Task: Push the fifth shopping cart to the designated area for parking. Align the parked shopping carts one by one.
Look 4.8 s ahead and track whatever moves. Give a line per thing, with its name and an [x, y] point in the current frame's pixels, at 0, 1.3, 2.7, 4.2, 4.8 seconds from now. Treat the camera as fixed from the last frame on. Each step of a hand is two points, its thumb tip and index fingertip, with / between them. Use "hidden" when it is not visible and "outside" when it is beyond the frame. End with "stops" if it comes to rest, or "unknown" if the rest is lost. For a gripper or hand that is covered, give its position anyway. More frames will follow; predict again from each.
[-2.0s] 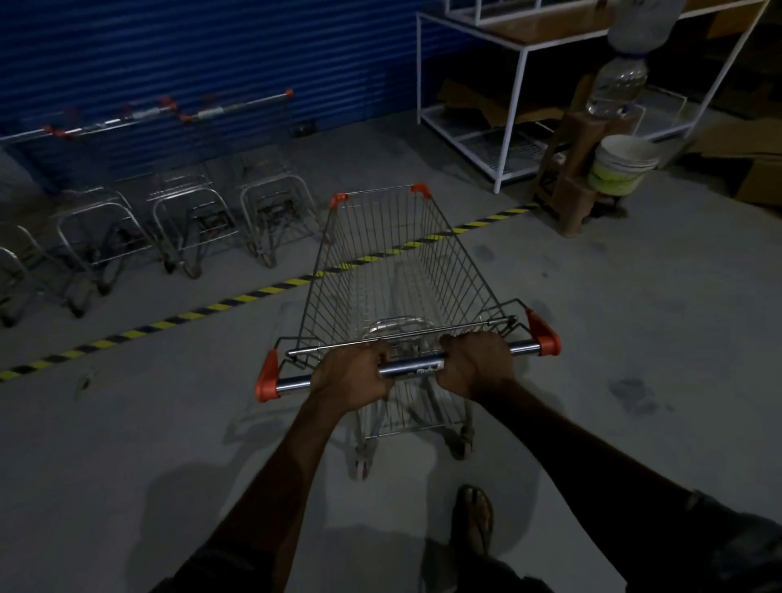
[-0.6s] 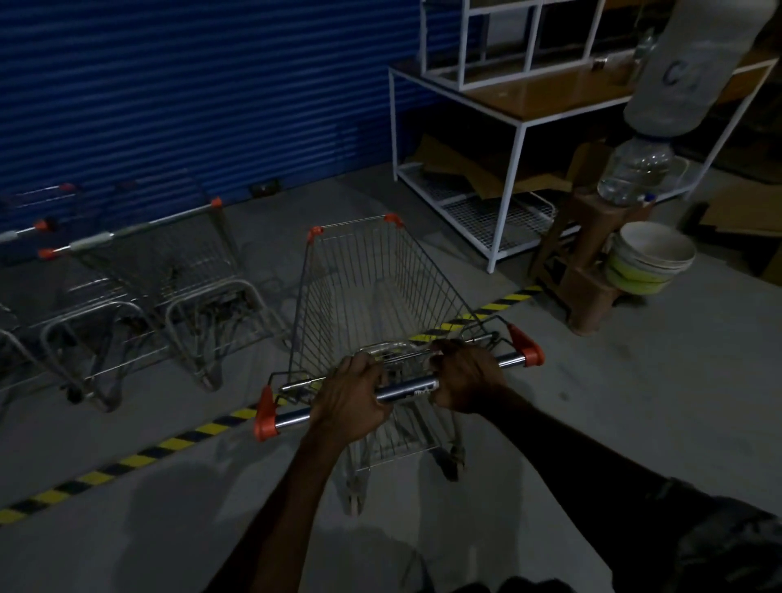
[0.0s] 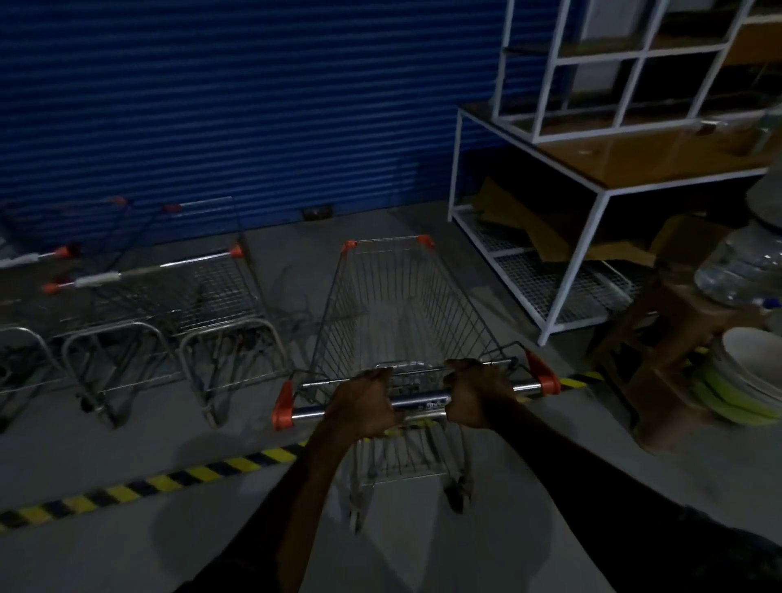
wire shopping cart with orange corners: [401, 333] [371, 226] [360, 208] [357, 214] [357, 214]
wire shopping cart with white handle sleeve: [183, 287] [183, 287] [183, 287] [171, 217] [163, 226]
left hand: [406, 411]/[394, 368] [373, 247]/[366, 245] [339, 232]/[338, 223] [215, 233]/[213, 229] [185, 262]/[182, 260]
right hand: [449, 403]/[446, 386] [406, 254]/[413, 254] [352, 234]/[358, 224] [237, 256]/[235, 234] [224, 257]/[233, 252]

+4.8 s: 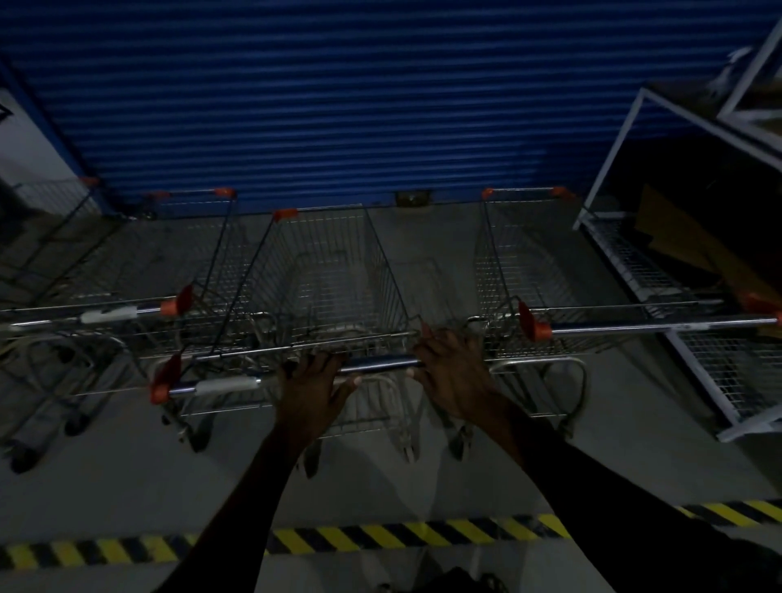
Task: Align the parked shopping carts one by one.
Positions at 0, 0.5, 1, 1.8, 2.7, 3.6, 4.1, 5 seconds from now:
wire shopping cart with orange corners: [568, 279] [568, 279] [568, 275] [561, 275] [551, 280] [551, 279] [552, 277] [556, 282]
wire shopping cart with white handle sleeve: [320, 306] [341, 304] [377, 296] [383, 293] [395, 291] [393, 291] [393, 291] [400, 288]
left hand: [354, 377]/[342, 361] [380, 362]/[371, 354] [423, 357]/[415, 345] [438, 354]/[428, 343] [454, 354]/[441, 343] [455, 356]/[441, 345] [457, 357]/[444, 345] [420, 392]/[425, 355]
right hand: [413, 371]/[420, 355] [441, 361]/[443, 349] [497, 360]/[517, 311] [534, 372]/[534, 314] [542, 370]/[529, 350] [543, 366]/[529, 348] [542, 367]/[532, 345] [489, 423]/[485, 367]

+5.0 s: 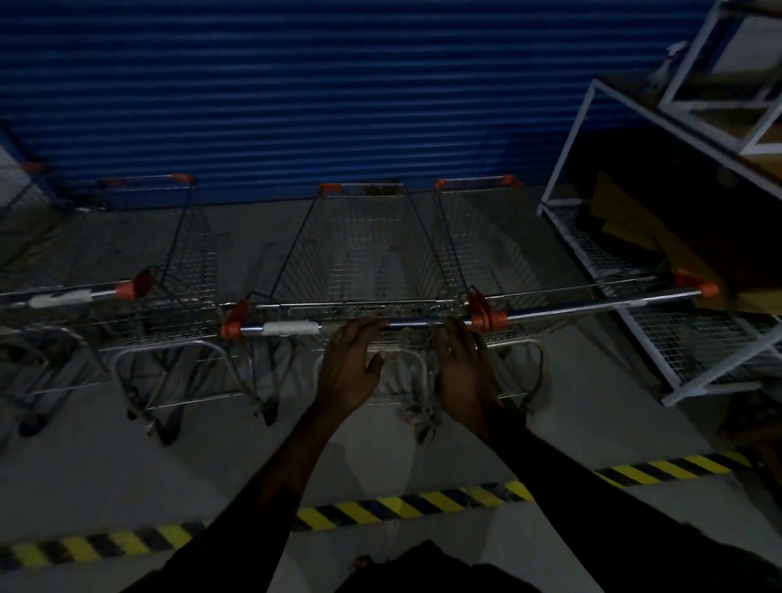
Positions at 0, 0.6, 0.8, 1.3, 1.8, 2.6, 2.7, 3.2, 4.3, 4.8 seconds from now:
wire shopping cart with white handle sleeve: [364, 269] [370, 273] [370, 273] [370, 273] [370, 273] [370, 273] [370, 273] [370, 273] [352, 269] [343, 268]
wire shopping cart with torn handle label: [112, 257] [112, 257] [112, 257] [112, 257] [112, 257] [128, 265] [129, 266] [149, 282] [198, 278] [188, 285]
left hand: [377, 359]/[381, 324] [276, 397]/[274, 365] [212, 407]/[216, 372] [118, 391]/[116, 358] [83, 346]/[72, 315] [23, 324]/[26, 299] [35, 328]/[43, 298] [53, 343]/[71, 315] [168, 339]/[189, 318] [197, 338]/[214, 314]
right hand: [442, 385]/[439, 334] [333, 394]/[319, 352] [273, 398]/[262, 358] [164, 381]/[153, 350] [128, 339]/[111, 307] [89, 322]/[95, 293] [97, 320]/[96, 294] [124, 329]/[125, 314] [233, 358]/[248, 323] [235, 359]/[248, 318]

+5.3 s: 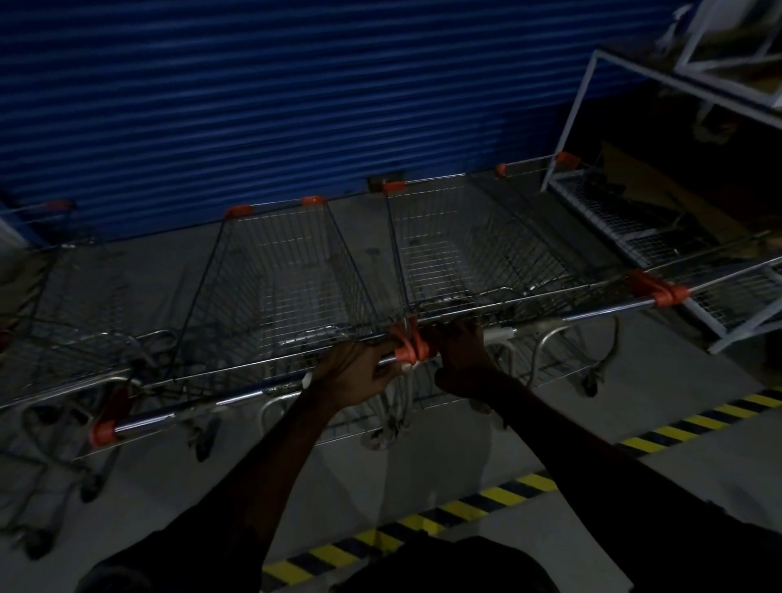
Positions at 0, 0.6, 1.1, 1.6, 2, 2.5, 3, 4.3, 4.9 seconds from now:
wire shopping cart with white handle sleeve: [474, 265] [473, 264] [475, 265] [480, 266] [473, 271] [452, 276] [451, 271] [474, 262] [463, 254]
wire shopping cart with torn handle label: [277, 312] [280, 307] [281, 306] [283, 303] [286, 299] [279, 303] [279, 302] [285, 300] [291, 299]
left hand: [404, 364]/[406, 338] [404, 362]/[405, 336] [402, 365]/[402, 332] [389, 362]/[385, 340] [312, 374]/[299, 357] [267, 396]/[267, 373] [262, 400]/[270, 363] [270, 389]/[275, 368] [169, 394]/[169, 376]
right hand: [440, 380]/[422, 339] [437, 378]/[424, 335] [436, 382]/[423, 333] [434, 371]/[425, 331] [391, 375]/[391, 342] [390, 374]/[390, 338] [374, 373]/[386, 334] [394, 362]/[397, 323] [257, 409]/[243, 370]

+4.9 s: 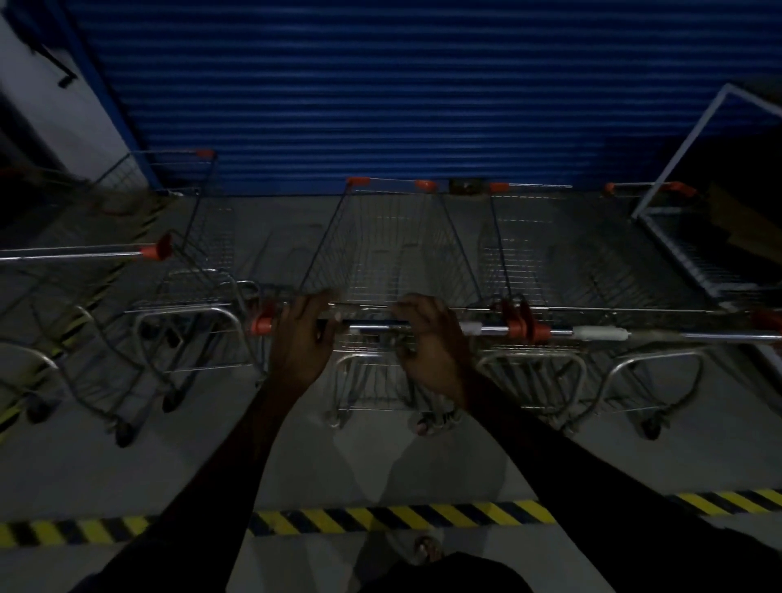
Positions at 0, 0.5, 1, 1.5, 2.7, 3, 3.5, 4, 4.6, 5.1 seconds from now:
wire shopping cart with plain chrome handle: [128, 226] [128, 226] [128, 226] [130, 223] [150, 243] [175, 250] [206, 263] [215, 265] [224, 264] [225, 263]
left hand: [329, 312]/[326, 299] [173, 337]/[168, 313] [77, 310]/[72, 284] [55, 284]/[29, 244] [96, 287]/[108, 274] [112, 295]/[119, 283] [123, 313]/[134, 302] [127, 324]/[139, 312] [136, 324]/[146, 316] [133, 320]/[150, 308]
right hand: [397, 342]/[391, 307] [241, 334]/[240, 302] [145, 294]/[141, 264] [109, 277]/[106, 242] [106, 266]/[127, 267] [157, 288]/[171, 286] [177, 314]/[181, 304] [185, 327]/[191, 316] [201, 335]/[199, 312] [233, 331]/[245, 303]

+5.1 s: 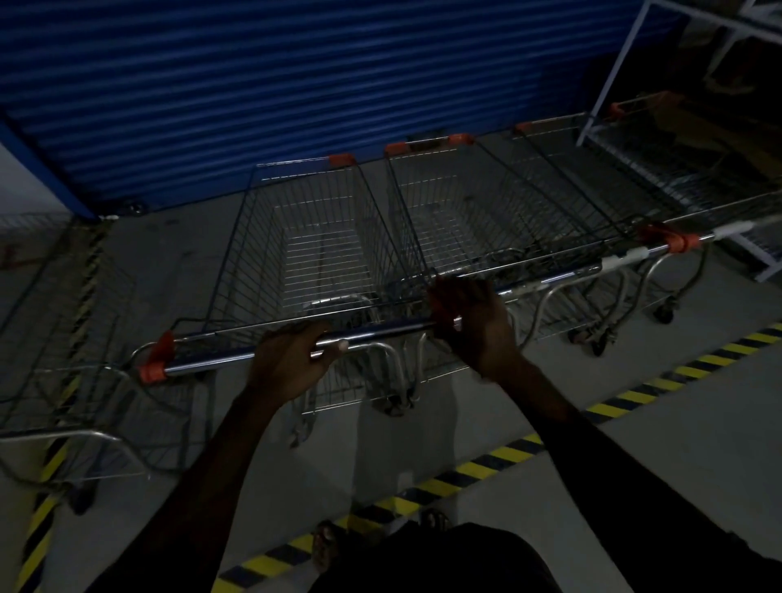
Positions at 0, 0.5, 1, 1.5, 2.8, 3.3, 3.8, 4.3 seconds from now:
wire shopping cart with torn handle label: [474, 223] [475, 226] [476, 224] [478, 224] [483, 230] [481, 226] [485, 231] [486, 239]
left hand: [342, 340]/[332, 325] [435, 334]/[442, 289] [433, 325]/[435, 292] [433, 323]/[437, 293] [430, 327]/[425, 289] [422, 324]/[419, 304] [424, 326]/[414, 306] [374, 325]/[366, 304]
right hand: [434, 322]/[436, 290] [442, 331]/[452, 304] [445, 326]/[458, 296] [446, 327]/[460, 299] [439, 328]/[455, 299] [442, 330]/[455, 295] [440, 326]/[454, 295] [417, 357]/[415, 324]

